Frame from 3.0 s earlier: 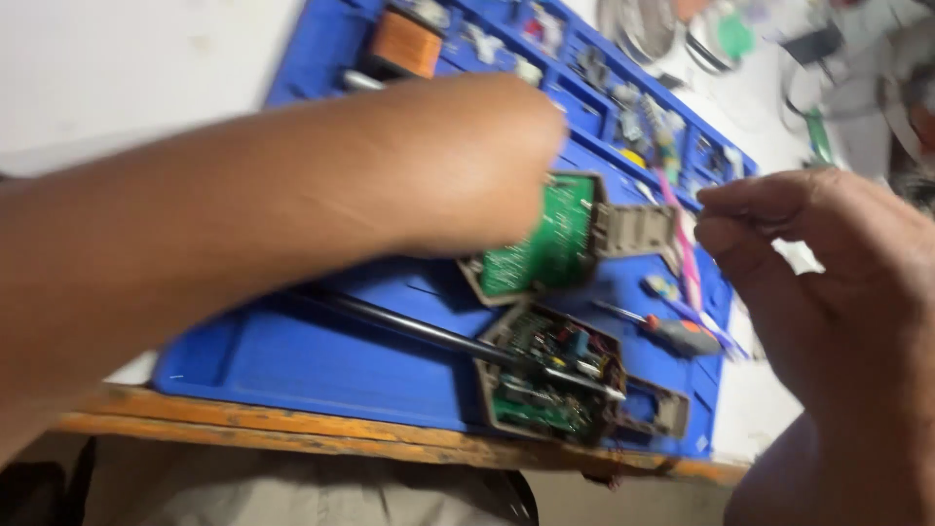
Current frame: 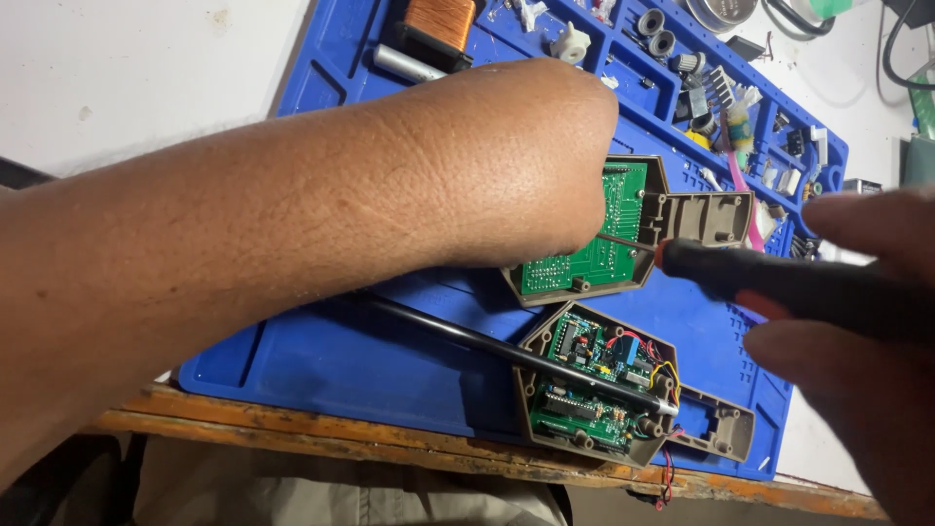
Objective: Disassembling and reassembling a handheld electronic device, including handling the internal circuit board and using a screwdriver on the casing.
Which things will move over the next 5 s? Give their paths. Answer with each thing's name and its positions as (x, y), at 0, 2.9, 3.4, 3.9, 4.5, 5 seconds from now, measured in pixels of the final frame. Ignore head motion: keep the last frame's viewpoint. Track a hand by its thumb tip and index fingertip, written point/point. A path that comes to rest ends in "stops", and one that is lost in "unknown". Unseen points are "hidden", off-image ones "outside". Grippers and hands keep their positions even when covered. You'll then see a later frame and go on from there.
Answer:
black and orange screwdriver: (745, 275) hidden hidden (721, 245) (737, 250) (830, 353)
left hand: (548, 183)/(551, 195) (542, 182)/(538, 202) (557, 174)/(551, 191) (551, 181)/(550, 195) (549, 183)/(548, 197) (565, 213)/(602, 173)

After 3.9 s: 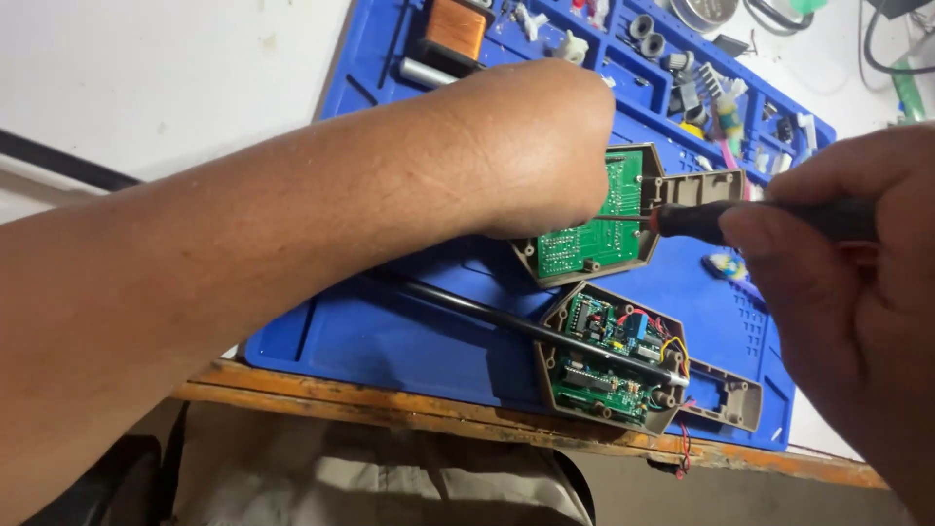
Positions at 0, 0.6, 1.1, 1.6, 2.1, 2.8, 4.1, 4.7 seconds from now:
black and orange screwdriver: (709, 222) (726, 227) (837, 325) (784, 339) (786, 342) stops
tan front casing with display and circuit board: (602, 216) (602, 218) (610, 210) (759, 182) (741, 423) (648, 385) (639, 370) (651, 382)
tan rear casing with black probe rod: (617, 359) (617, 359) (617, 359) (617, 359) hidden hidden (621, 440) (631, 450)
left hand: (551, 175)/(551, 188) (549, 177)/(549, 191) (565, 202)/(598, 166) (676, 183)/(751, 150) (792, 520)/(803, 500) (575, 461)/(665, 347) (562, 439)/(652, 319) (573, 442)/(654, 334)
right hand: (751, 218)/(791, 182) (760, 238)/(785, 188) (851, 373)/(866, 329) (801, 361)/(816, 345) (791, 488)/(774, 383) (691, 434)/(720, 389) (679, 423)/(711, 379) (670, 452)/(696, 358)

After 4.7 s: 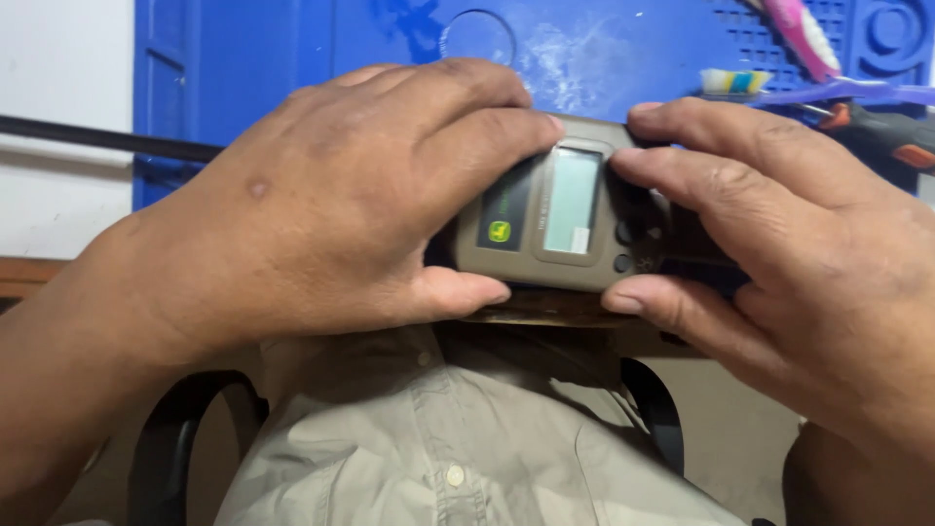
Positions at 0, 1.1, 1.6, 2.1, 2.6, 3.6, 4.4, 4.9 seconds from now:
tan front casing with display and circuit board: (567, 202) (553, 203) (514, 211) (560, 203) (584, 213) hidden hidden hidden
tan rear casing with black probe rod: (555, 297) (392, 219) (450, 199) (522, 174) (613, 143) (577, 172) (631, 184) (571, 215)
left hand: (492, 301)/(548, 131) (269, 160)/(268, 240) (485, 235)/(415, 186) (500, 242)/(465, 162) (475, 265)/(509, 174) (528, 296)/(455, 231) (527, 301)/(590, 96) (484, 317)/(540, 120)
right hand: (607, 291)/(629, 153) (557, 307)/(529, 115) (529, 323)/(530, 109) (674, 282)/(692, 159) (736, 291)/(761, 194) (684, 242)/(677, 217) (905, 215)/outside outside

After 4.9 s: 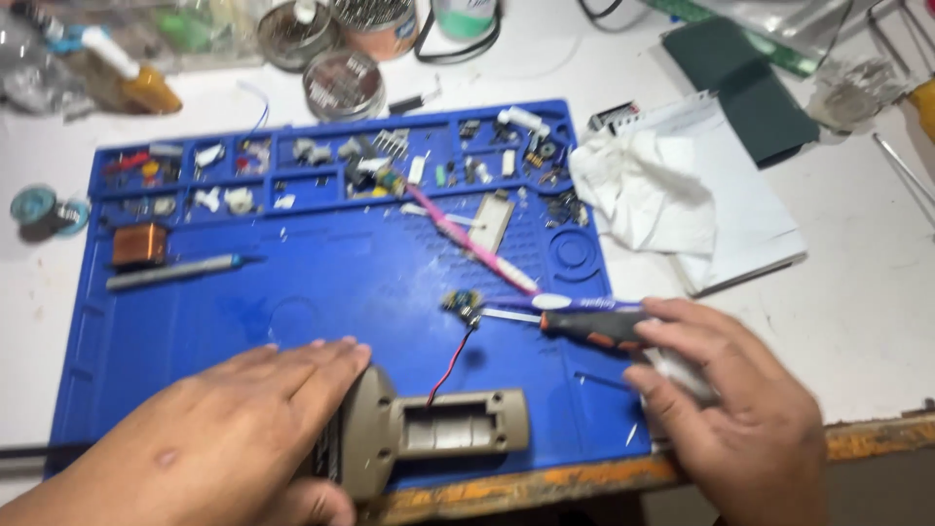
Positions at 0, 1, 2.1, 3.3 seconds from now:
purple and white toothbrush: (555, 304) (555, 304) (555, 304) (512, 283)
left hand: (345, 522)/(359, 353) (563, 196)/(553, 194) (358, 412)/(373, 412) (385, 350)/(399, 363)
right hand: (633, 373)/(641, 332) (613, 377)/(621, 318) (655, 387)/(666, 329) (612, 356)/(624, 309)

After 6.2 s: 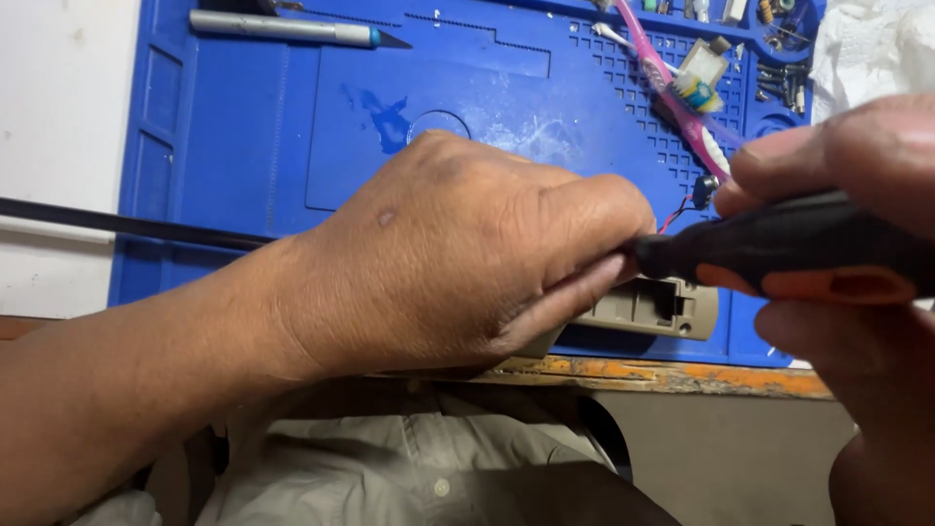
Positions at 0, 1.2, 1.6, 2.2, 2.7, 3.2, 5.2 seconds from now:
black and orange screwdriver: (752, 251) hidden (710, 239) (728, 219) (719, 184) (695, 244) (687, 205)
tan rear casing with black probe rod: (548, 329) (538, 329) (523, 328) (514, 320) (512, 323) (523, 323) (514, 303)
left hand: (614, 257)/(597, 249) (604, 245)/(605, 237) (606, 258)/(615, 260) (602, 250)/(570, 245) (590, 244)/(567, 246) (588, 256)/(569, 258) (587, 235)/(556, 250)

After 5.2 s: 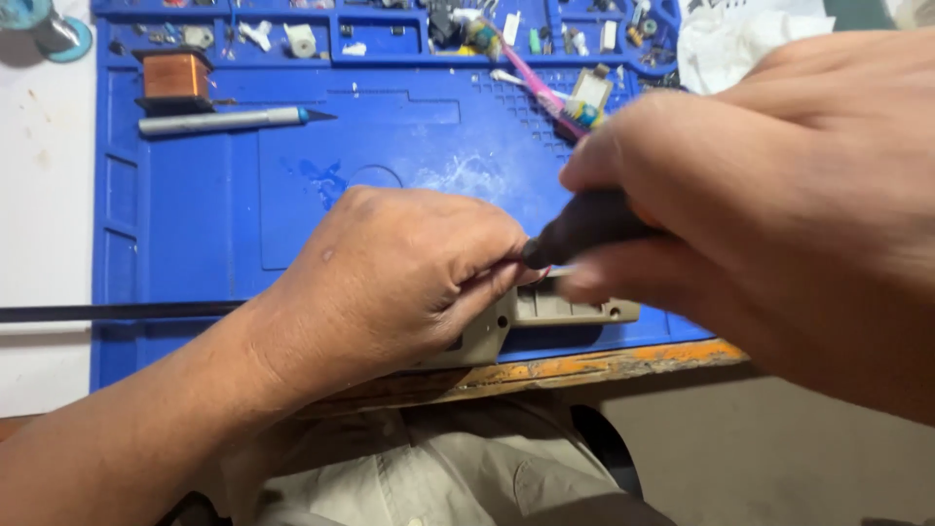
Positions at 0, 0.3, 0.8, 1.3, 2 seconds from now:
black and orange screwdriver: (581, 226) (786, 189) (712, 246) (687, 261) (697, 254)
tan rear casing with black probe rod: (475, 333) (475, 348) (435, 305) stops
left hand: (513, 264)/(489, 281) (546, 294)/(553, 261) (609, 143)/(594, 146) (646, 109)/(628, 111) (718, 87)/(712, 96)
right hand: (809, 136)/(763, 65) outside/(928, 79) (738, 279)/(737, 249) (716, 301)/(722, 260) (731, 289)/(736, 255)

